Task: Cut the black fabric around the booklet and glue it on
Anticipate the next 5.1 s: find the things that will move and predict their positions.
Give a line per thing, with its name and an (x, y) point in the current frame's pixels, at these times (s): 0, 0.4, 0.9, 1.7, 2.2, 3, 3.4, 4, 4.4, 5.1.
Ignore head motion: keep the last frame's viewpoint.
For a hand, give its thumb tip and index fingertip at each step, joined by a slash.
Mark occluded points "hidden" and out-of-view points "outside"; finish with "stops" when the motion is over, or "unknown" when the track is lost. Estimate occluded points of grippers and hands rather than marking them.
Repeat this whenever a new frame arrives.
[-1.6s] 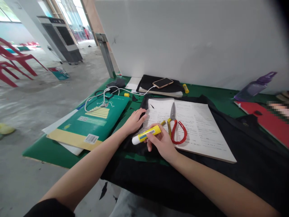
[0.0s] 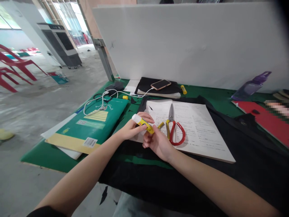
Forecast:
yellow glue stick: (143, 124) (144, 129) (147, 136) (139, 140) (136, 143) (143, 145) (147, 142) (143, 141) (139, 140) (135, 151)
left hand: (147, 127)/(154, 124) (143, 141)/(153, 116) (138, 111)/(142, 110) (140, 114)/(142, 111) (142, 116)/(144, 113) (143, 118)/(144, 114) (141, 114)/(142, 112) (141, 115)/(143, 113) (141, 115)/(143, 113) (143, 117)/(144, 114)
right hand: (153, 124)/(145, 131) (151, 126)/(153, 133) (151, 127)/(146, 130) (141, 138)/(138, 137) (136, 146)/(133, 140) (145, 136)/(143, 141) (149, 131)/(142, 132) (141, 140)/(136, 131) (137, 150)/(141, 125) (134, 156)/(126, 145)

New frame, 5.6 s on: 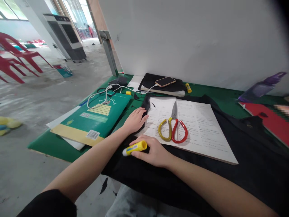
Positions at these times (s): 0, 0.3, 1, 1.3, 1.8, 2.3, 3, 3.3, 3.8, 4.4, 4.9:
yellow glue stick: (135, 148) (142, 139) (138, 142) (142, 137) (138, 142) (138, 147) (144, 134) (140, 138) (136, 140) (135, 142) (133, 146)
left hand: (148, 116)/(148, 112) (147, 115)/(147, 111) (147, 115)/(147, 112) (146, 114)/(147, 111) (147, 114)/(147, 111) (147, 114)/(147, 111) (141, 107)/(143, 106) (138, 105)/(141, 106) (145, 113)/(141, 107) (138, 113)/(140, 106) (138, 112)/(141, 106)
right hand: (134, 154)/(130, 146) (140, 140)/(137, 137) (134, 147)/(132, 139) (140, 139)/(137, 137) (135, 147)/(132, 137) (136, 149)/(133, 145) (142, 135)/(140, 132) (138, 142)/(136, 133) (135, 147)/(131, 134) (134, 149)/(131, 135) (132, 155)/(128, 139)

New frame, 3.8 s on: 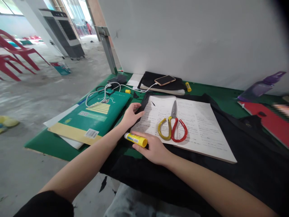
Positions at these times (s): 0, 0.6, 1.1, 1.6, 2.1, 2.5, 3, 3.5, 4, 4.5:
yellow glue stick: (136, 139) (135, 141) (132, 145) (140, 146) (143, 138) (137, 139) (136, 140) (136, 140) (135, 141) (134, 143)
left hand: (144, 112)/(141, 105) (138, 111)/(140, 105) (138, 111)/(140, 105) (139, 110)/(140, 104) stops
right hand: (134, 146)/(131, 133) (134, 148)/(130, 134) (132, 154)/(127, 138) (138, 154)/(133, 143) (141, 139)/(136, 135) (137, 144)/(135, 134) (136, 145)/(133, 134) (135, 147)/(133, 134) (135, 149)/(132, 135) (135, 151)/(129, 137)

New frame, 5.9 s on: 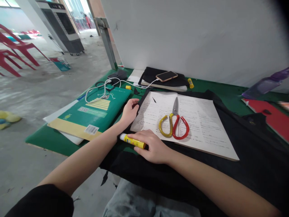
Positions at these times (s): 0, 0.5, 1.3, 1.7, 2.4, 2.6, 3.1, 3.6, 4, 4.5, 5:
yellow glue stick: (133, 142) (133, 142) (133, 142) (136, 152) (138, 154) (139, 153) (153, 129) (152, 118) (156, 116) (158, 118) (156, 124)
left hand: (138, 105)/(139, 100) (138, 105)/(139, 100) (138, 105)/(139, 100) (139, 104)/(139, 101) (151, 114)/(150, 105) (152, 116)/(150, 107) (153, 117)/(152, 111) (143, 108)/(147, 107) (147, 110)/(148, 107) (147, 110)/(149, 107) (136, 117)/(138, 114)
right hand: (135, 149)/(127, 137) (135, 149)/(127, 137) (135, 150)/(128, 138) (136, 153)/(133, 151) (138, 154)/(135, 153) (141, 151)/(137, 153) (163, 125)/(153, 126) (154, 126)/(157, 113) (163, 122)/(155, 116) (155, 126)/(159, 118) (146, 130)/(154, 121)

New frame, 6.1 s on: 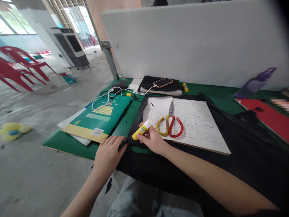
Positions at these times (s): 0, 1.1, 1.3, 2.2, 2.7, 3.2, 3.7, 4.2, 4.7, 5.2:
yellow glue stick: (142, 130) (142, 131) (139, 134) (138, 133) (139, 132) (133, 134) (130, 134) (130, 136) (129, 137) (133, 97)
left hand: (126, 144)/(125, 141) (126, 146)/(126, 137) (125, 148)/(125, 139) (123, 143)/(124, 137) (125, 149)/(129, 142) (125, 150)/(129, 142) (125, 145)/(130, 137) (130, 140)/(129, 135) (130, 142)/(128, 136) (136, 101)/(134, 98)
right hand: (137, 137)/(140, 127) (139, 137)/(138, 128) (137, 139)/(135, 131) (137, 139)/(135, 131) (138, 137)/(135, 128) (134, 139)/(131, 132) (132, 139)/(130, 133) (134, 145)/(130, 135) (140, 138)/(136, 128) (137, 142)/(135, 133)

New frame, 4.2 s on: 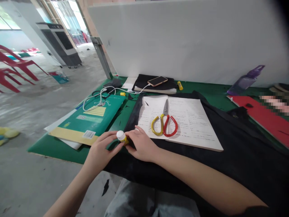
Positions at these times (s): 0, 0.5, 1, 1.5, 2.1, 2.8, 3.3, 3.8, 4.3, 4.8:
yellow glue stick: (122, 137) (122, 138) (124, 97) (136, 89) (140, 94) (136, 97) (134, 101) (132, 108) (126, 118) (121, 129)
left hand: (122, 142)/(122, 136) (123, 143)/(121, 137) (128, 100)/(126, 98) (138, 92)/(137, 89) (141, 96)/(141, 93) (136, 99)/(136, 97) (135, 103)/(135, 101) (133, 111)/(133, 108) (127, 121)/(127, 119) (122, 133)/(121, 129)
right hand: (127, 147)/(123, 137) (133, 139)/(129, 129) (130, 143)/(128, 134) (130, 143)/(129, 134) (131, 143)/(130, 134) (130, 143)/(129, 134) (130, 143)/(129, 134) (130, 144)/(129, 132) (132, 143)/(132, 134) (132, 144)/(132, 134)

